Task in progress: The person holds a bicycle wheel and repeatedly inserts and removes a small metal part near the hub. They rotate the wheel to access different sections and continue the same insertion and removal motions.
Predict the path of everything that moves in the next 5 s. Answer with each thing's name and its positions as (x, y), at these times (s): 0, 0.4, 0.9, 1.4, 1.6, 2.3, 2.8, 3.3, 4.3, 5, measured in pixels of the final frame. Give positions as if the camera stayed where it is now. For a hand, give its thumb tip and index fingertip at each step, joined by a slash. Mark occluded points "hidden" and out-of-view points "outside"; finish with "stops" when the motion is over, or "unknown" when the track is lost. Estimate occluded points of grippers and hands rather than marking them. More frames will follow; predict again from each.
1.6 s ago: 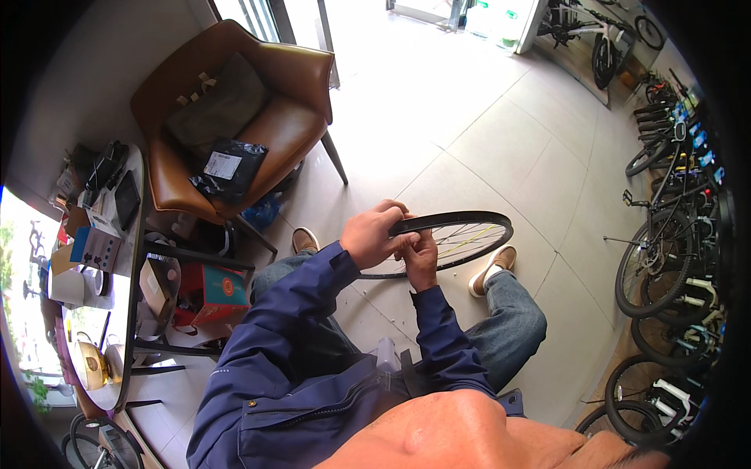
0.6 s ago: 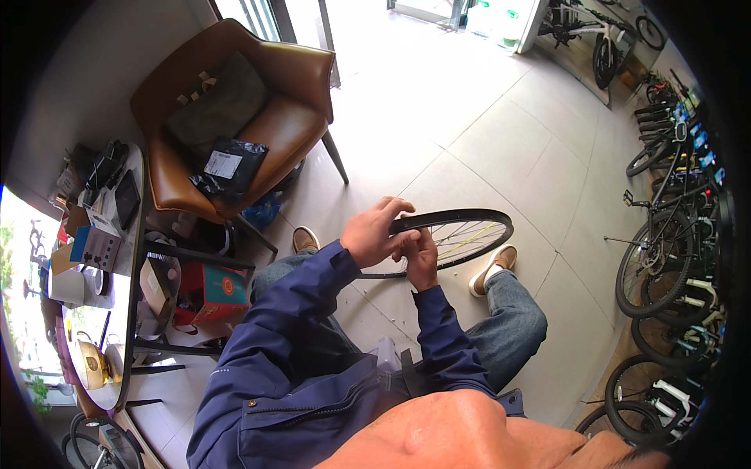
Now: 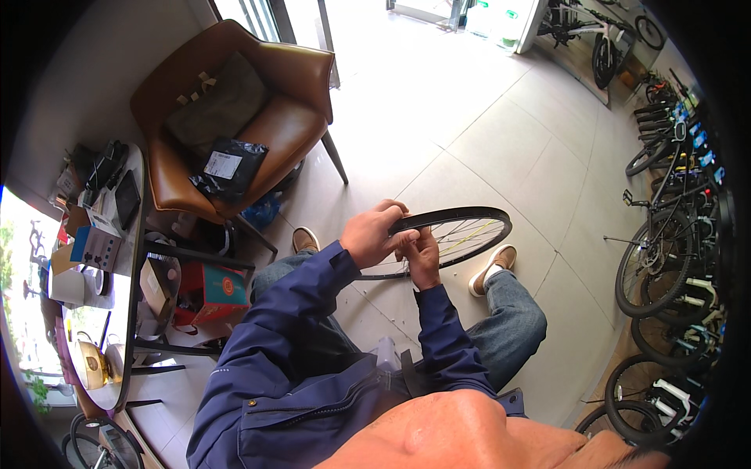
right hand: (405, 234)/(401, 219) (417, 231)/(401, 224) (408, 233)/(400, 219) (420, 231)/(402, 225) (417, 231)/(402, 225) (422, 229)/(403, 234) (401, 236)/(402, 219) (419, 230)/(403, 235) stops

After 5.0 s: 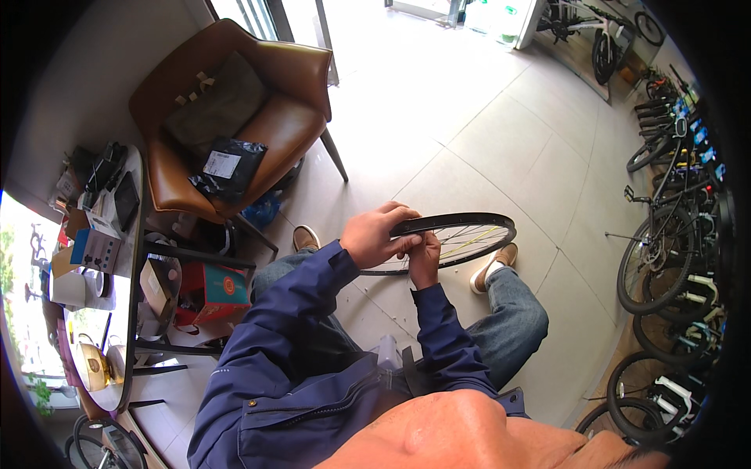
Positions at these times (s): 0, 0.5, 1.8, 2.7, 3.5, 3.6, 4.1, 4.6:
left hand: (418, 241)/(414, 216) (414, 237)/(402, 220) (415, 237)/(402, 220) (409, 231)/(404, 215) (405, 229)/(399, 214) (406, 229)/(399, 214) (407, 230)/(402, 215) (405, 222)/(395, 208)
right hand: (422, 227)/(402, 232) (404, 233)/(402, 215) (413, 229)/(403, 221) (410, 224)/(400, 221) (407, 229)/(413, 220) (407, 229)/(410, 221) (405, 229)/(410, 224) (403, 223)/(409, 220)

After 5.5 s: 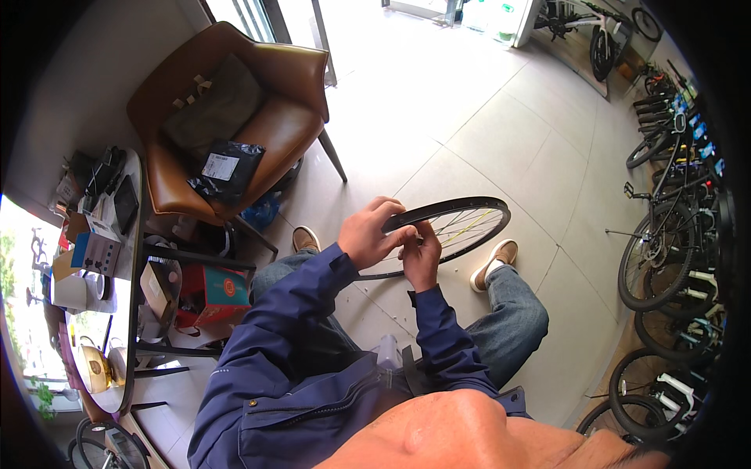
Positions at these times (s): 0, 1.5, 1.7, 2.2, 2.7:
right hand: (406, 225)/(403, 223) (423, 219)/(419, 219) (417, 221)/(413, 221) (430, 218)/(432, 219) (458, 214)/(455, 211)

